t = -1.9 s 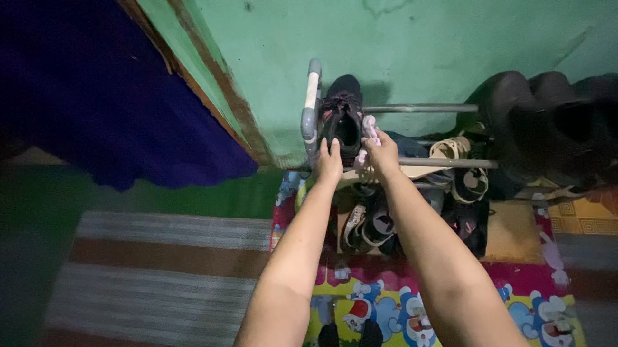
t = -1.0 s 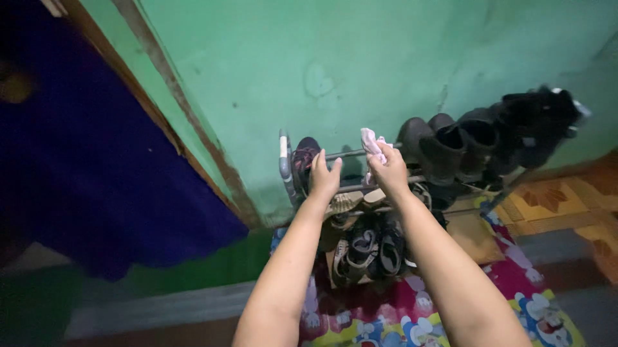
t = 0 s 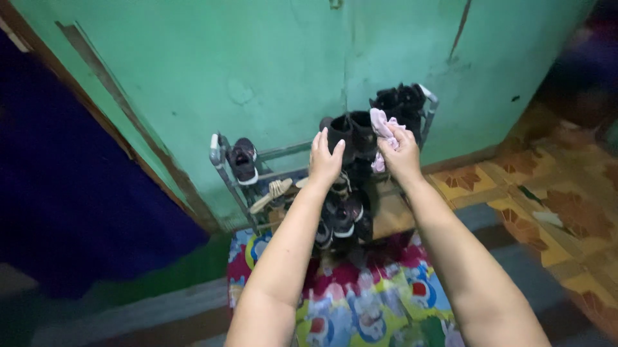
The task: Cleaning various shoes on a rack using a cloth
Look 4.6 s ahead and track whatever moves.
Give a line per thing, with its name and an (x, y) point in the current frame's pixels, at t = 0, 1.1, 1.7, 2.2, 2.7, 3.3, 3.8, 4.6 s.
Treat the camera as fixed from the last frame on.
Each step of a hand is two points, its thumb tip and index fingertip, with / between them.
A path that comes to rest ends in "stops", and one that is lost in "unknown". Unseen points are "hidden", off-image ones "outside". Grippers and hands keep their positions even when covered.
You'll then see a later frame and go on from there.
pink cloth: (383, 133) (369, 225) (358, 239) (357, 233) (360, 204) (335, 182) (344, 151) (350, 145)
black and pink sneaker with white sole: (348, 215) (348, 215) (348, 215) (345, 213) (346, 203) (337, 173) (337, 163) (340, 158)
left hand: (342, 142)/(324, 128) (341, 230)/(330, 220) (343, 248)/(335, 237) (346, 247)/(337, 247) (337, 246)/(327, 244) (320, 206)/(311, 204) (318, 191)/(309, 179) (326, 191)/(318, 187)
right hand: (380, 140)/(386, 125) (367, 229)/(370, 219) (356, 242)/(360, 234) (353, 241)/(357, 232) (363, 218)/(359, 207) (342, 202)/(339, 190) (351, 167)/(347, 160) (335, 161)/(349, 142)

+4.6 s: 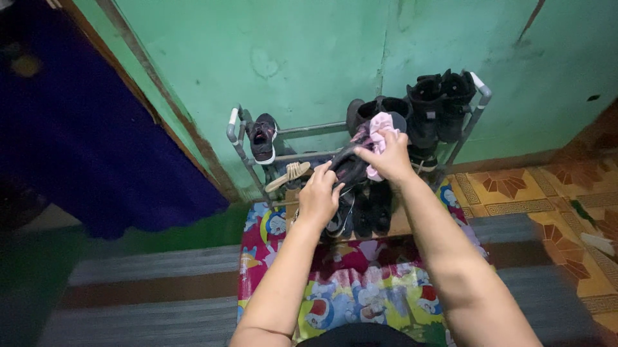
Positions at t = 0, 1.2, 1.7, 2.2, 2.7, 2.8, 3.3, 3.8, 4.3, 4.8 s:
pink cloth: (380, 135) (340, 143) (354, 144) (355, 151) (350, 153) (354, 159) (347, 151) (347, 146) (359, 153) (352, 151)
black and pink sneaker with white sole: (363, 151) (350, 161) (346, 167) (343, 163) (343, 167) (344, 169) (347, 166) (346, 170) (351, 176) (348, 172)
left hand: (342, 185)/(333, 179) (331, 169)/(328, 166) (329, 171)/(327, 166) (325, 169)/(321, 164) (324, 170)/(321, 166) (326, 171)/(323, 168) (318, 170)/(317, 168) (325, 172)/(325, 172) (330, 175)/(329, 168) (326, 177)/(326, 174)
right hand: (359, 151)/(379, 131) (357, 166)/(348, 149) (366, 159)/(359, 142) (363, 155)/(366, 136) (352, 168)/(354, 150) (356, 158)/(366, 141) (357, 167)/(358, 157) (352, 153)/(357, 136) (374, 137)/(371, 135) (358, 173)/(346, 159)

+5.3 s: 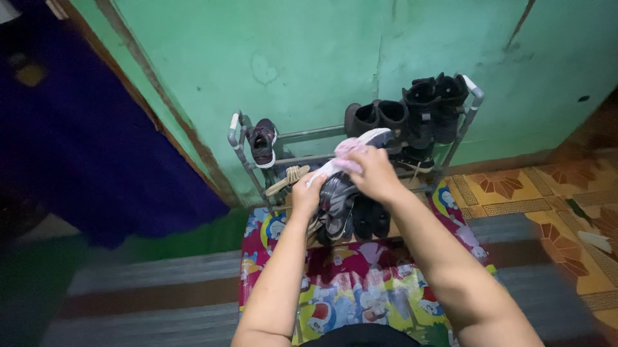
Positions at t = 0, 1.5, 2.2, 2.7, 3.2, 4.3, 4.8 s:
pink cloth: (349, 152) (394, 116) (395, 119) (369, 124) (370, 125) (384, 111) (366, 145)
black and pink sneaker with white sole: (346, 172) (342, 149) (347, 149) (347, 164) (346, 164) (346, 137) (335, 133)
left hand: (322, 176)/(322, 173) (299, 164)/(310, 161) (311, 164)/(311, 160) (325, 170)/(317, 162) (323, 169)/(317, 163) (301, 159)/(317, 156) (302, 159)/(317, 154)
right hand: (352, 170)/(349, 157) (393, 137)/(391, 111) (394, 138)/(390, 116) (375, 142)/(361, 126) (378, 146)/(364, 126) (389, 133)/(380, 107) (368, 155)/(362, 139)

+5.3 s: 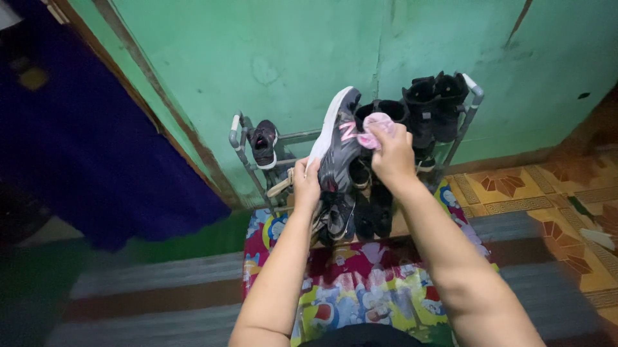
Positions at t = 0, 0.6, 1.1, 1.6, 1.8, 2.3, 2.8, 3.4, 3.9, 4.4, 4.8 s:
pink cloth: (377, 130) (355, 145) (364, 142) (361, 151) (366, 147) (372, 145) (372, 165) (385, 141) (383, 147) (376, 147) (359, 146)
black and pink sneaker with white sole: (339, 141) (338, 144) (337, 147) (321, 145) (320, 147) (331, 148) (348, 159) (347, 161) (341, 159) (337, 159) (334, 159)
left hand: (315, 161)/(315, 160) (325, 160)/(322, 160) (328, 160)/(327, 157) (324, 158)/(322, 155) (320, 158)/(325, 156) (317, 155)/(333, 159) (328, 163)/(318, 151) (323, 165)/(322, 165) (313, 167)/(310, 161) stops
right hand: (377, 152)/(365, 132) (366, 162)/(349, 148) (368, 164)/(356, 146) (366, 170)/(355, 154) (370, 168)/(360, 149) (370, 156)/(371, 137) (362, 170)/(360, 150) (380, 157)/(376, 137) (386, 160)/(374, 141) (381, 166)/(369, 145) (358, 152)/(363, 134)

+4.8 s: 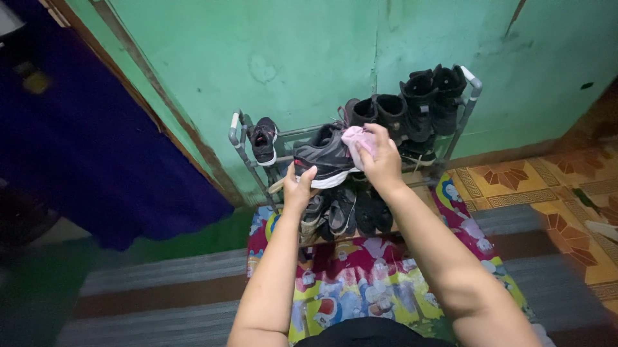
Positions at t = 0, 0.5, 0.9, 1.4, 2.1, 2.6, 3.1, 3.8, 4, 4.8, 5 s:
pink cloth: (358, 143) (341, 147) (359, 133) (361, 137) (359, 137) (389, 128) (401, 145) (394, 145) (396, 139) (359, 151) (361, 153)
black and pink sneaker with white sole: (334, 156) (335, 154) (335, 156) (336, 154) (337, 153) (343, 153) (351, 145) (353, 146) (348, 148) (339, 158) (336, 156)
left hand: (313, 168)/(309, 160) (311, 170)/(307, 160) (313, 170)/(308, 159) (314, 169)/(308, 157) (316, 169)/(308, 156) (316, 172)/(307, 156) (320, 193)/(312, 154) (319, 152)/(333, 154) (317, 160)/(326, 156) (323, 159)/(334, 157) (327, 158)/(334, 157)
right hand: (358, 149)/(363, 130) (349, 166)/(342, 143) (368, 153)/(358, 136) (372, 157)/(358, 145) (372, 153)/(358, 142) (389, 142)/(385, 133) (386, 138)/(386, 129) (377, 145)/(384, 129) (384, 145)/(393, 133) (361, 171)/(352, 155) (362, 166)/(356, 156)

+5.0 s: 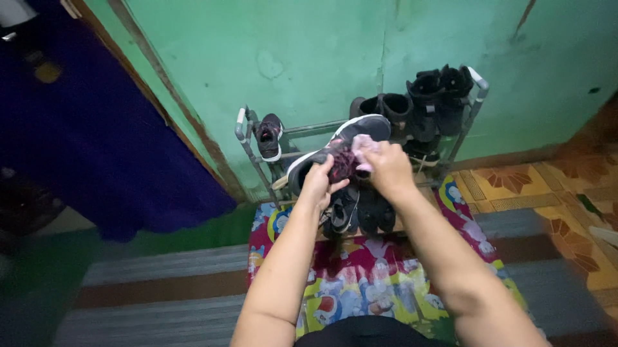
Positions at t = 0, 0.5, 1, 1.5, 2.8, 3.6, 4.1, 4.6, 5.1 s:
pink cloth: (364, 150) (355, 147) (401, 126) (382, 126) (377, 135) (373, 131) (363, 146) (380, 132) (366, 138)
black and pink sneaker with white sole: (339, 153) (329, 157) (330, 151) (332, 152) (341, 138) (343, 138) (340, 139) (343, 140) (326, 157)
left hand: (329, 155)/(337, 154) (339, 163)/(338, 161) (329, 155)/(328, 150) (332, 153)/(333, 150) (317, 157)/(323, 149) (319, 158)/(326, 151) (317, 157)/(329, 151) (321, 153)/(325, 139) (350, 172)/(343, 180)
right hand: (364, 164)/(358, 154) (365, 157)/(351, 139) (388, 145)/(389, 124) (372, 144)/(375, 122) (371, 142)/(380, 134) (372, 133)/(378, 123) (363, 156)/(365, 135) (376, 144)/(380, 125) (370, 150)/(361, 136)

